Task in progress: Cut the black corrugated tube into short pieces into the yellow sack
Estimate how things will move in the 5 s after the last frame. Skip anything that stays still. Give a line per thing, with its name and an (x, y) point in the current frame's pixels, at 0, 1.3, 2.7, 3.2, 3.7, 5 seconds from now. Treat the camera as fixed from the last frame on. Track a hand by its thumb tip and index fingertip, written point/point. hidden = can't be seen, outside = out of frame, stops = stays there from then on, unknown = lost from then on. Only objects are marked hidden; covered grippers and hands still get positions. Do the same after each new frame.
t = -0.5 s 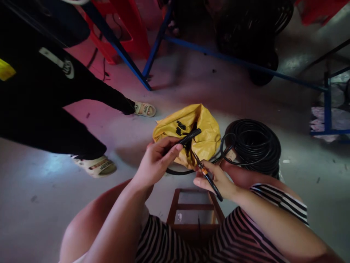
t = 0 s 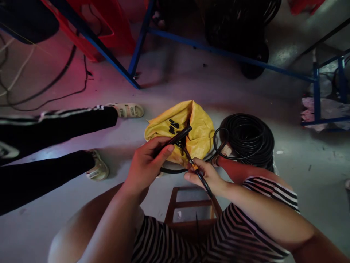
black-handled scissors: (194, 167) (198, 160) (196, 165) (193, 161) (192, 160) (198, 153)
black corrugated tube: (175, 140) (178, 148) (181, 158) (175, 154) (174, 153) (174, 146)
left hand: (175, 146)/(173, 144) (179, 151)/(182, 148) (180, 161)/(184, 157) (175, 157)/(181, 154) (174, 155)/(177, 158) (171, 151)/(174, 155)
right hand: (182, 177)/(189, 172) (186, 168)/(194, 166) (183, 175)/(192, 168) (182, 171)/(196, 169) (184, 169)/(195, 170) (185, 161)/(193, 158)

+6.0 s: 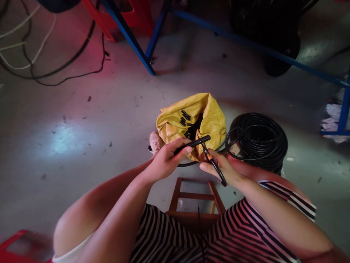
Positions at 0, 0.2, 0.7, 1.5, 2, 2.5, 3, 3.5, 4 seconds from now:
black corrugated tube: (193, 144) (194, 144) (194, 150) (194, 146) (193, 148) (190, 148) (190, 151) (192, 154) (189, 151)
left hand: (192, 147)/(195, 148) (194, 148)/(196, 147) (193, 155)/(196, 154) (194, 149)/(195, 151) (193, 152)/(194, 153) (189, 152)/(190, 154) (189, 154)/(191, 156) (192, 158)/(190, 161) (190, 154)/(189, 158)
right hand: (198, 167)/(202, 161) (197, 167)/(202, 162) (196, 170)/(202, 162) (197, 166)/(202, 162) (198, 164)/(198, 161) (195, 168)/(205, 165) (194, 170)/(204, 164) (194, 169)/(202, 166) (195, 165)/(207, 168)

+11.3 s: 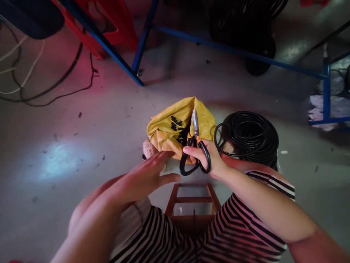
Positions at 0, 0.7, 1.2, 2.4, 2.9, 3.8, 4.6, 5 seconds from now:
black-handled scissors: (197, 138) (205, 128) (199, 146) (192, 150) stops
black corrugated tube: (186, 152) (182, 144) (171, 130) (178, 138) (181, 143) (180, 142) (180, 146) (174, 145)
left hand: (180, 174)/(175, 161) (182, 149)/(185, 145) (168, 134)/(172, 131) (179, 140)/(182, 141) (182, 145)/(185, 146) (181, 144)/(183, 147) (182, 148)/(185, 150) (178, 146)/(181, 149)
right hand: (181, 149)/(189, 152) (188, 136)/(193, 138) (189, 149)/(190, 151) (182, 156)/(188, 158) (179, 161)/(186, 159) (179, 163)/(181, 156) (178, 160)/(181, 157) (177, 159)/(191, 161)

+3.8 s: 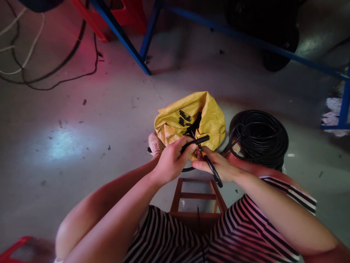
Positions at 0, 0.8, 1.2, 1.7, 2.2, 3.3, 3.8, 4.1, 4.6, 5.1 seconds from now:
black-handled scissors: (204, 154) (205, 156) (203, 153) (203, 146) (218, 135) (204, 152) (203, 153) stops
black corrugated tube: (193, 142) (193, 146) (187, 145) (185, 145) (192, 142) (190, 140) (190, 141) (191, 145) (191, 147) (184, 142)
left hand: (195, 145)/(195, 148) (196, 149)/(197, 150) (191, 146)/(193, 149) (189, 154)/(189, 142) (190, 146)/(191, 149) (189, 143)/(190, 148) (189, 144)/(191, 147) (191, 148)/(193, 149) (189, 150)/(191, 152) (184, 145)/(184, 149)
right hand: (192, 165)/(192, 156) (192, 161)/(192, 157) (189, 160)/(202, 161) (191, 155)/(201, 156) (204, 138)/(208, 142) (192, 160)/(198, 156) (191, 160)/(197, 156) (190, 165)/(198, 159) (191, 165)/(199, 160) (189, 162)/(203, 165)

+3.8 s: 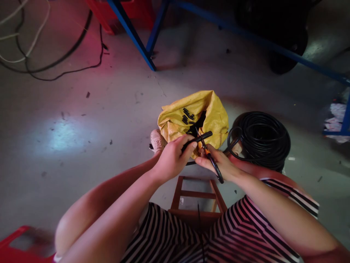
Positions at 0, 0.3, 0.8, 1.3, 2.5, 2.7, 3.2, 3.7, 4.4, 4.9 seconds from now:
black-handled scissors: (207, 152) (207, 153) (208, 155) (206, 154) (202, 155) (203, 153) (210, 140) (209, 144) (209, 150) (209, 153)
black corrugated tube: (195, 140) (197, 144) (196, 146) (189, 141) (189, 144) (191, 148) (195, 152) (192, 137) (195, 136) (195, 138)
left hand: (195, 143)/(196, 146) (197, 147)/(198, 148) (194, 149)/(196, 150) (189, 143)/(189, 147) (191, 147)/(190, 150) (193, 149)/(194, 152) (200, 153)/(199, 148) (192, 140)/(190, 148) (193, 140)/(194, 143) (195, 141)/(195, 144)
right hand: (196, 159)/(200, 155) (194, 164)/(202, 158) (195, 164)/(203, 159) (193, 161)/(206, 164) (193, 158)/(204, 165) (193, 157)/(201, 162) (196, 149)/(203, 151) unknown

